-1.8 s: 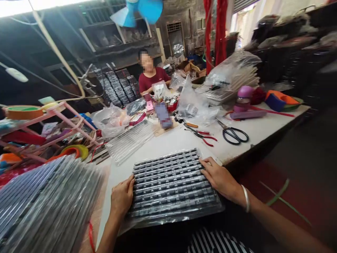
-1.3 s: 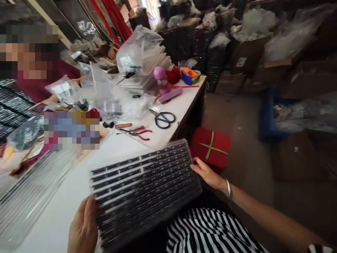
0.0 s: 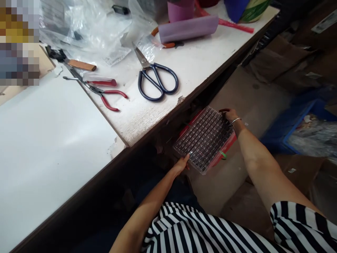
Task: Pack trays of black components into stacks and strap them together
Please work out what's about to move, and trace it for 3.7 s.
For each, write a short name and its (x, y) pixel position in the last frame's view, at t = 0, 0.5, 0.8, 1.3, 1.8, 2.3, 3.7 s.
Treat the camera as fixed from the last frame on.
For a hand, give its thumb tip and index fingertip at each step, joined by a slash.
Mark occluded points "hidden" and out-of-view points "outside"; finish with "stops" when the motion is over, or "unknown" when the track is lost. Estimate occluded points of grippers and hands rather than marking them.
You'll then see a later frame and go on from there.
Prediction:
left hand: (189, 153)/(192, 162) (189, 152)/(191, 162) (189, 153)/(191, 161) (191, 152)/(191, 154) unknown

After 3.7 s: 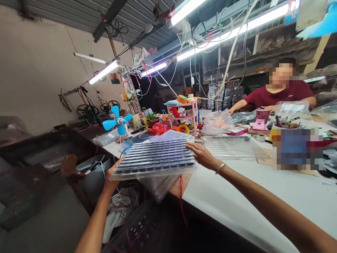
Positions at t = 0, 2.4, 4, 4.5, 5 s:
clear tray of black components: (155, 157) (271, 208) hidden (271, 215) (271, 215)
empty clear plastic tray: (155, 153) (268, 196) (188, 209) (175, 120) (142, 154)
right hand: (197, 155)/(185, 148) outside (309, 233)/(297, 200) (245, 136)/(237, 122) (232, 150)/(228, 149)

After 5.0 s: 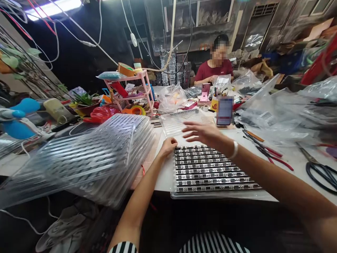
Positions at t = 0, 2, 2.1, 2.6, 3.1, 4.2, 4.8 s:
dark-handled scissors: (319, 171) hidden hidden (332, 171) (258, 153) (201, 147) (201, 144)

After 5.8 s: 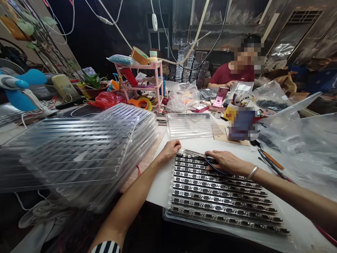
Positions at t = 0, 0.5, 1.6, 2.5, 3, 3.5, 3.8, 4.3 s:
dark-handled scissors: (210, 161) (216, 155) (261, 172) outside outside stops
left hand: (181, 146)/(180, 149) (180, 146)/(181, 148) (175, 145)/(171, 148) unknown
right hand: (206, 167)/(207, 158) (214, 161)/(212, 152) (253, 169)/(251, 161) outside unknown

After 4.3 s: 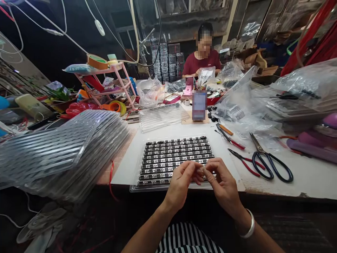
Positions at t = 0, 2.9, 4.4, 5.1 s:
orange and blue tape dispenser: hidden (231, 169) (227, 184) (244, 186)
left hand: (194, 163)/(203, 167) (159, 137)/(162, 137) (204, 162)/(202, 164) (207, 155)/(202, 158)
right hand: (206, 170)/(206, 173) (241, 180)/(247, 175) (239, 199)/(243, 192) (253, 198)/(243, 175)

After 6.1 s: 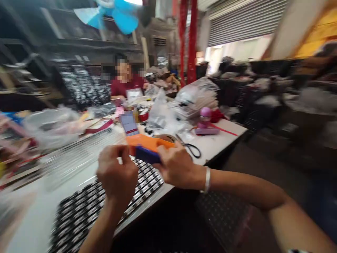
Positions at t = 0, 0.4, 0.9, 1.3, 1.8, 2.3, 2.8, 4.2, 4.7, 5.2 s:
orange and blue tape dispenser: (152, 149) (177, 153) (180, 166) (179, 169) (175, 172) (172, 173) (172, 177) (186, 141) (202, 156) (232, 126)
left hand: (138, 149)/(140, 150) (121, 147)/(123, 149) (142, 160)/(147, 152) (156, 165)/(149, 147) (143, 167)/(142, 150) (135, 164)/(134, 150) (138, 168)/(137, 154) (132, 153)/(122, 140) (141, 156)/(139, 146) (124, 169)/(124, 159)
right hand: (155, 165)/(158, 156) (179, 165)/(182, 159) (184, 176)/(186, 170) (182, 180)/(183, 172) (176, 181)/(180, 174) (175, 184)/(179, 180) (177, 183)/(177, 172) (186, 162)/(190, 154) (207, 168)/(208, 163) (228, 123)/(233, 128)

